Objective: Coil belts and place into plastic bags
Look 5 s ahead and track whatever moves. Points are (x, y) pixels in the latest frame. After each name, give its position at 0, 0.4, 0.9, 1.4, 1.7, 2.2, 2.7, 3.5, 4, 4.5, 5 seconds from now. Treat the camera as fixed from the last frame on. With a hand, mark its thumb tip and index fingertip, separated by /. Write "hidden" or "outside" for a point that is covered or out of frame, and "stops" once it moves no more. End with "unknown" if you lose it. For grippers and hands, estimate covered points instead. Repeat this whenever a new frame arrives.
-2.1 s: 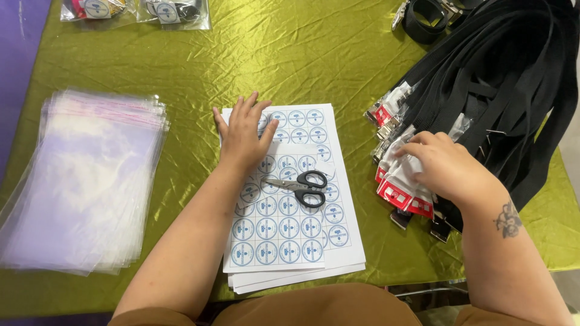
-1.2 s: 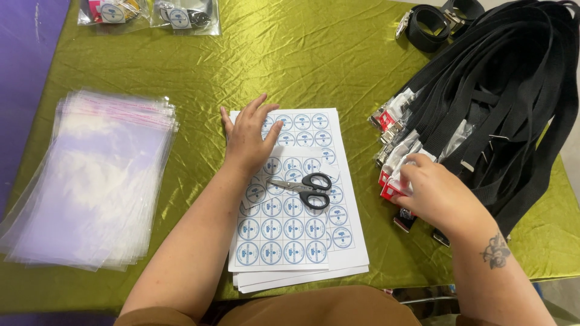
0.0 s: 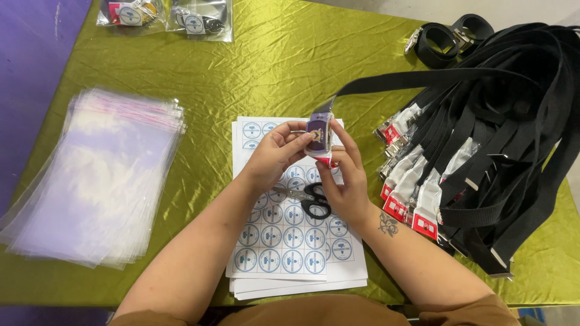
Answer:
black belt with metal buckle and red tag: (390, 81) (392, 95) (388, 91) (393, 105) (394, 124) (392, 123) (385, 120) (381, 128) (364, 125) (325, 125) (316, 169)
left hand: (310, 135)/(313, 125) (317, 147)/(320, 130) (309, 142)/(312, 130) (305, 146)/(308, 136) (286, 143)/(295, 132) (239, 122)/(252, 116) (257, 121)/(261, 109) (288, 142)/(287, 146) (310, 154)/(300, 163) (279, 123)/(291, 126) (286, 119)/(281, 112)
right hand: (319, 161)/(320, 158) (314, 157)/(324, 140) (322, 148)/(325, 138) (318, 151)/(321, 141) (335, 141)/(333, 141) (349, 136)/(347, 134) (341, 141)/(338, 142) (346, 137)/(341, 137) (365, 129)/(361, 130) (353, 132)/(348, 133) (381, 122)/(377, 119)

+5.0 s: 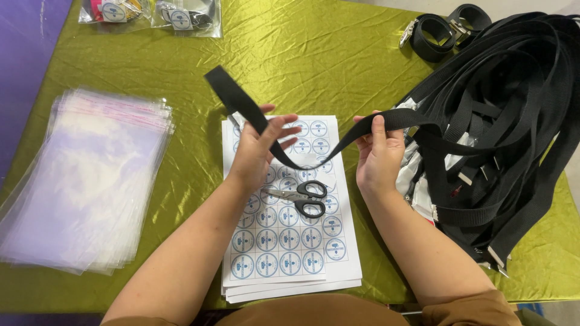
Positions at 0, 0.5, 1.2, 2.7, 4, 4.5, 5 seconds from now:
black belt with metal buckle and red tag: (313, 167) (318, 140) (299, 160) (252, 122) (258, 119) (260, 123) (266, 123)
left hand: (281, 117)/(276, 109) (302, 134)/(286, 110) (269, 112)/(265, 99) (290, 145)/(291, 139) (299, 141)/(287, 119) (288, 144)/(286, 128) (296, 153)/(289, 127)
right hand: (379, 118)/(374, 114) (307, 158)/(305, 148) (337, 129)/(332, 131) (342, 127)/(344, 112) (326, 140)/(328, 115) (292, 177)/(294, 150) (307, 159)/(299, 154)

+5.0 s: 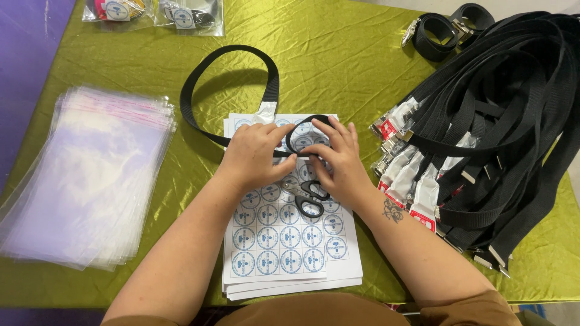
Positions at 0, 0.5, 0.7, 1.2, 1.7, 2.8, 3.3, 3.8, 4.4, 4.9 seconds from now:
black belt with metal buckle and red tag: (270, 122) (276, 122) (280, 122) (283, 122) (288, 123) (297, 129) stops
left hand: (299, 152)/(292, 126) (299, 153)/(298, 141) (294, 152)/(293, 133) (301, 159)/(297, 133) (296, 159)/(295, 135) (292, 158)/(286, 149) (297, 159)/(299, 142) (294, 161)/(294, 136) (296, 160)/(294, 143) (297, 159)/(294, 139)
right hand: (310, 158)/(302, 153) (308, 159)/(301, 150) (316, 157)/(306, 150) (306, 164)/(299, 154) (307, 161)/(301, 154) (311, 159)/(302, 152) (307, 167)/(306, 156) (315, 164)/(314, 150) (309, 168)/(300, 155) (312, 164)/(306, 156)

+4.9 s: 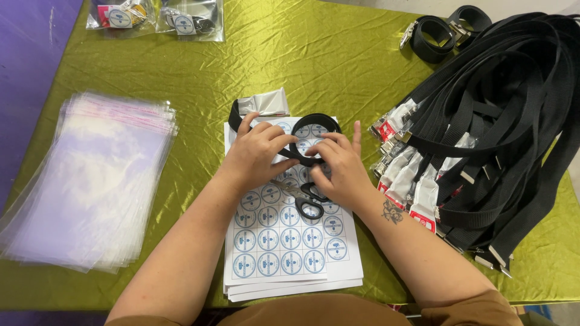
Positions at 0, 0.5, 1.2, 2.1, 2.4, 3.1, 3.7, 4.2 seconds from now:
black belt with metal buckle and red tag: (295, 128) (293, 133) (298, 132) (304, 131) (311, 132) (305, 133) (298, 132) (308, 135)
left hand: (296, 160)/(293, 141) (259, 116)/(258, 110) (269, 132)/(276, 109) (271, 127)/(276, 107) (277, 133)/(284, 112) (290, 162)/(289, 148) (283, 163)/(277, 123) (191, 112)/(157, 81)
right hand: (311, 165)/(305, 158) (305, 160)/(300, 150) (301, 167)/(296, 149) (320, 158)/(311, 157) (308, 162)/(295, 153) (301, 166)/(295, 154) (318, 154)/(312, 151) (305, 154)/(324, 155)

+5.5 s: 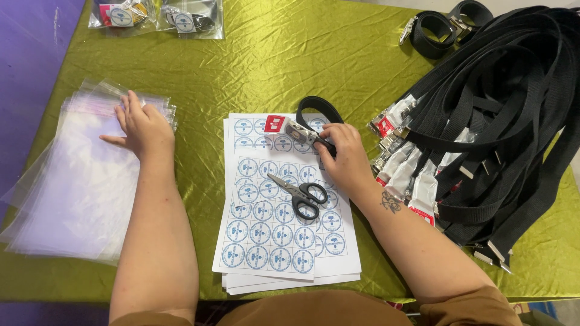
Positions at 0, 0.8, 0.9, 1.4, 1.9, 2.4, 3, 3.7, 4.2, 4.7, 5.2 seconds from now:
black belt with metal buckle and red tag: (313, 128) (314, 127) (315, 126) (317, 126) (319, 127) (319, 124) (308, 149) (321, 135) (316, 144) (319, 135) (325, 134)
clear plastic bag: (91, 165) (159, 79) (215, 91) (221, 99) (221, 85) (218, 84) (227, 84) (264, 93) (271, 99) (281, 102) (276, 96)
left hand: (142, 110)/(132, 93) (222, 103)/(235, 82) (258, 116)/(272, 96) (246, 127)/(256, 122) (240, 125)/(250, 105) (233, 120)/(244, 112) (242, 123)/(255, 94) (274, 130)/(296, 102) (283, 137)/(307, 110) (302, 154)/(333, 141) (320, 177)/(318, 130)
right hand: (318, 145)/(321, 138) (317, 145)/(322, 139) (320, 144)/(325, 138) (325, 146)/(329, 121) (326, 144)/(330, 121) (330, 142)/(335, 123) (314, 153)/(317, 133) (332, 136)/(333, 118) (320, 144)/(337, 112) (326, 138)/(344, 110) (330, 127)/(327, 116)

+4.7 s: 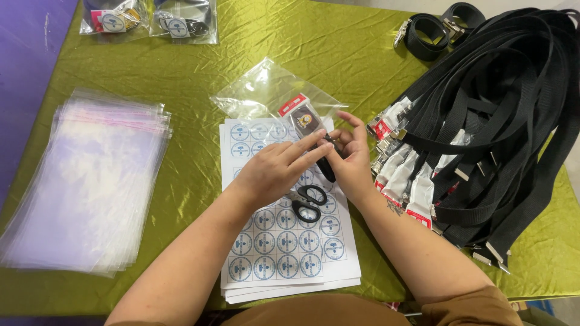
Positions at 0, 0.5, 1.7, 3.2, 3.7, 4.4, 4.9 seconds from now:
black belt with metal buckle and red tag: (315, 138) (321, 137) (300, 136) (298, 121) (291, 119) (295, 114) (297, 113)
clear plastic bag: (276, 107) (271, 100) (257, 105) (260, 97) (270, 95) (280, 86) (296, 106)
left hand: (298, 157)/(329, 144) (317, 180)/(314, 134) (283, 129)/(280, 116) (282, 124)/(279, 104) (284, 129)/(286, 113) (297, 136)/(295, 103) (264, 122)/(294, 109)
right hand: (322, 141)/(340, 113) (326, 130)/(323, 119) (297, 161)/(311, 145) (303, 162)/(299, 155) (306, 154)/(306, 141) (309, 160)/(308, 150) (317, 151)/(318, 144)

